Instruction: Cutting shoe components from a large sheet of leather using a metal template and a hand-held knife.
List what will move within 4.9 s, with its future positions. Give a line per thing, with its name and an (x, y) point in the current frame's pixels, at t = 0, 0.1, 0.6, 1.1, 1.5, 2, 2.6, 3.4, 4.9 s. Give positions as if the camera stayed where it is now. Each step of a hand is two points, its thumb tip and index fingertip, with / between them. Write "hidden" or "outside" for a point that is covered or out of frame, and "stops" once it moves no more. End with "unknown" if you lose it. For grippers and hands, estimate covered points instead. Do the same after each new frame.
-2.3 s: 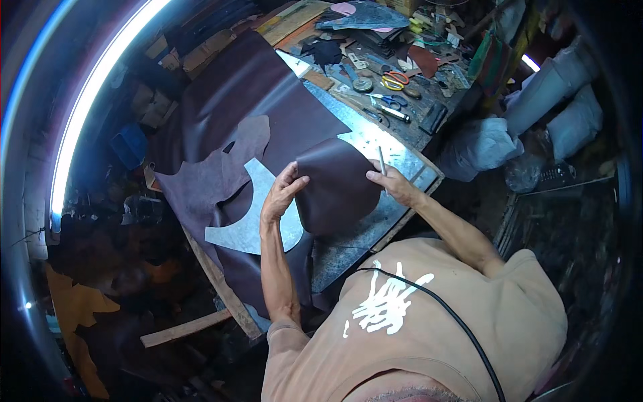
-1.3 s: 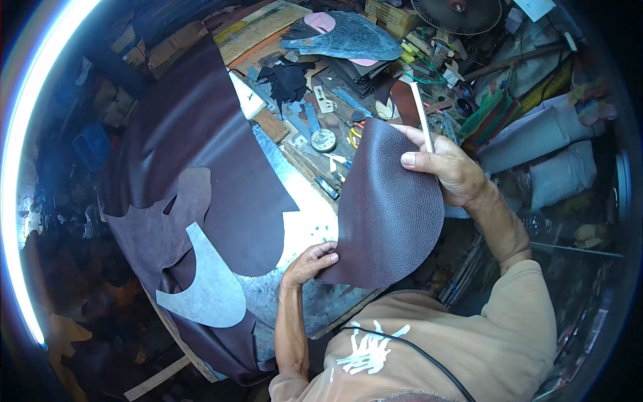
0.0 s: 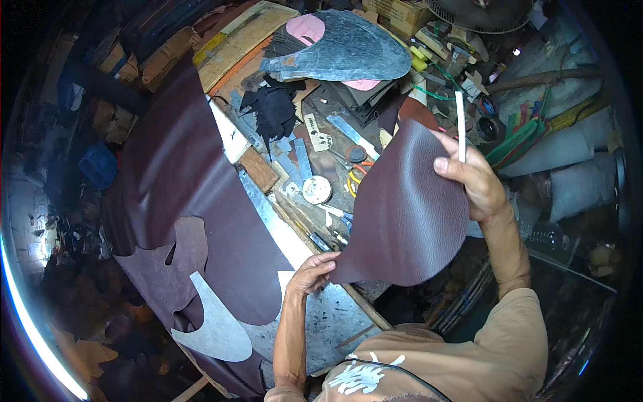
cut brown leather piece: (410, 209) (401, 192) (276, 25) (331, 43) (319, 64) stops
white marking pen: (461, 126) (448, 100) (407, 54) (389, 38) (397, 85) (402, 151) hidden hidden hidden
curved metal template: (218, 330) (218, 330) (218, 330) (218, 330) (218, 330) (218, 330) (230, 323) (263, 307) (241, 277)
large brown leather sheet: (186, 206) (186, 206) (186, 206) (186, 206) (186, 206) (186, 206) (186, 206) (186, 206) (204, 278)
left hand: (335, 264)/(343, 257) (323, 253)/(328, 241) (310, 258)/(310, 252) (305, 263)/(304, 258) (300, 263)/(298, 259) (312, 253)/(308, 249) (215, 346)/(207, 349) (249, 328)/(244, 316) (189, 353)/(183, 350)
right hand: (440, 162)/(414, 136) (428, 136)/(401, 114) outside (375, 42)/(371, 44) (382, 57)/(384, 47) (407, 159)/(407, 150) (304, 326)/(303, 319) (293, 307)/(292, 288) (281, 258)/(294, 238)

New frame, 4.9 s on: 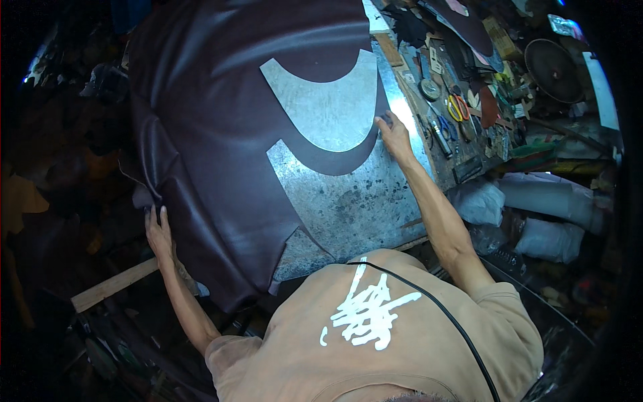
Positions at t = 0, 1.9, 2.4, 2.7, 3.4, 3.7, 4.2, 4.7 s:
curved metal template: (330, 113) (330, 113) (330, 113) (330, 113) (330, 113) (330, 113) (349, 159) (344, 166)
large brown leather sheet: (236, 121) (239, 135) (232, 123) (239, 104) (241, 133) (264, 131) (242, 134) (307, 123)
left hand: (162, 210)/(152, 206) (181, 186)/(177, 186) (178, 197)/(163, 181) (173, 199)/(170, 193) (198, 270)/(186, 263) (204, 282)/(199, 278) (194, 287)/(183, 286) (281, 133)/(257, 108)
right hand: (377, 120)/(387, 114) (387, 110)/(391, 112) (379, 106)/(380, 107) (390, 116)/(389, 121) (411, 158)/(411, 167) (422, 148)/(426, 147) (389, 94)/(397, 83) (382, 102)/(393, 89)

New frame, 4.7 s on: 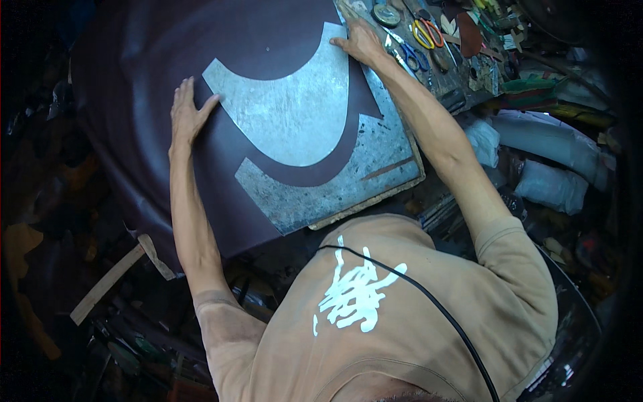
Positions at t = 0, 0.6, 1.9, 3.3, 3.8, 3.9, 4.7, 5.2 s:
curved metal template: (294, 116) (295, 134) (300, 135) stops
left hand: (216, 96)/(189, 77) (235, 111)/(208, 86) (244, 138)/(220, 98) (239, 127)/(216, 91) (241, 127)/(215, 90) (242, 125)/(216, 88) (240, 129)/(215, 93) (233, 134)/(216, 98)
right hand: (331, 38)/(345, 21) (340, 56)/(351, 38) (315, 50)/(320, 49) (355, 47)/(360, 37) (357, 46)/(360, 35) (359, 47)/(361, 38) (356, 50)/(356, 39) (350, 53)/(351, 44)

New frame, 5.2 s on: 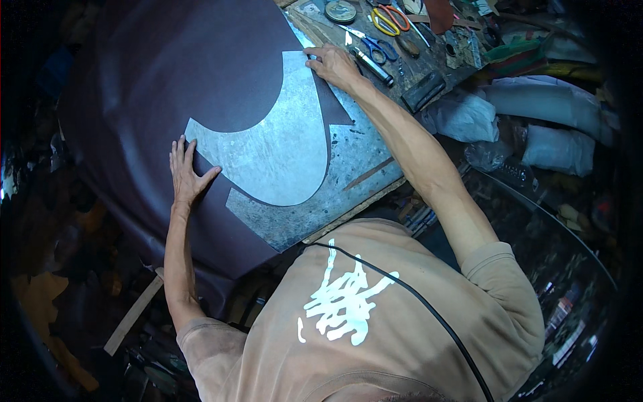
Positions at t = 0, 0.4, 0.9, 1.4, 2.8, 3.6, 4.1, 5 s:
metal-handled cutting knife: (372, 66) (372, 66) (358, 55) (384, 55) (184, 146) (188, 153) (209, 168) (253, 201)
left hand: (217, 168)/(193, 139) (216, 169)/(192, 138) (216, 173)/(192, 143) (226, 161)/(202, 130) (192, 83)/(209, 101) (216, 93)/(213, 93) (218, 134)/(219, 125) (227, 142)/(223, 125)
right hand: (308, 62)/(308, 52) (307, 62)/(304, 53) (363, 66)/(360, 50) (381, 62)/(382, 37) (199, 138)/(197, 125) (201, 143)/(206, 134) (223, 160)/(225, 148) (266, 194)/(266, 183)

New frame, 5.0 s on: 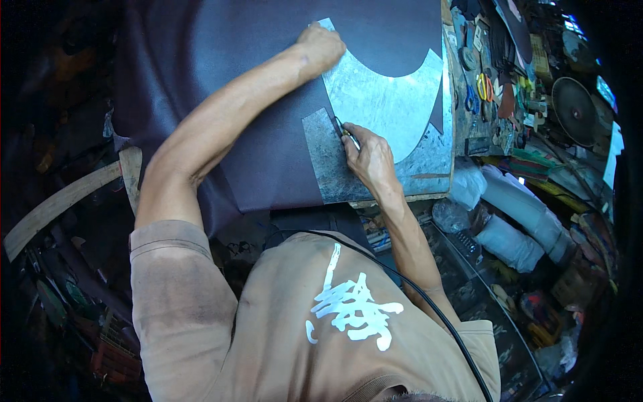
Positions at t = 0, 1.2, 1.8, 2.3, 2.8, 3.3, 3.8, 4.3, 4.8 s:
metal-handled cutting knife: (347, 134) (373, 165) (389, 165) (398, 159) (428, 143) (354, 41) (328, 22) (327, 23) (337, 20)
left hand: (330, 66)/(336, 50) (348, 139)/(357, 100) (357, 151)/(357, 101) (372, 153)/(357, 106) (364, 140)/(353, 106) (345, 88)/(330, 55) (344, 89)/(331, 44) (340, 88)/(330, 49) (340, 88)/(330, 50)
right hand: (350, 138)/(350, 127) (379, 171)/(374, 160) (398, 168)/(390, 160) (411, 162)/(402, 155) (434, 146)/(424, 137) (359, 43)/(349, 34) (328, 23)/(321, 19) (327, 22)/(320, 19) (338, 19)/(331, 16)

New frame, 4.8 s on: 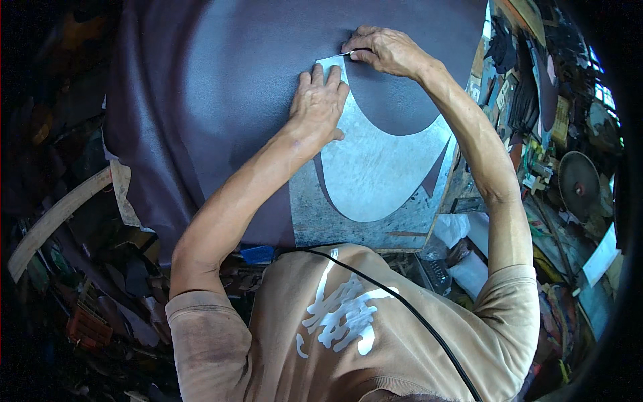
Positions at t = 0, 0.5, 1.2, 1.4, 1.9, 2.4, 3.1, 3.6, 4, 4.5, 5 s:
metal-handled cutting knife: (354, 52) (363, 50) (354, 80) (362, 100) (379, 122) (388, 129) (417, 124) (433, 111) (446, 100) (448, 91) (450, 116)
left hand: (338, 133)/(337, 88) (337, 132)/(337, 87) (335, 131)/(338, 83) (334, 130)/(337, 82) (341, 151)/(341, 124) (369, 177)/(375, 140) (364, 175)/(389, 134) unknown
right hand: (355, 52)/(348, 45) (368, 49)/(361, 43) (357, 84)/(357, 75) (361, 104)/(361, 95) (381, 127)/(377, 117) (392, 133)/(385, 122) (425, 123)/(415, 115) (442, 113)/(432, 106) (456, 101)/(449, 98) (453, 94)/(444, 89) (452, 119)/(447, 109)

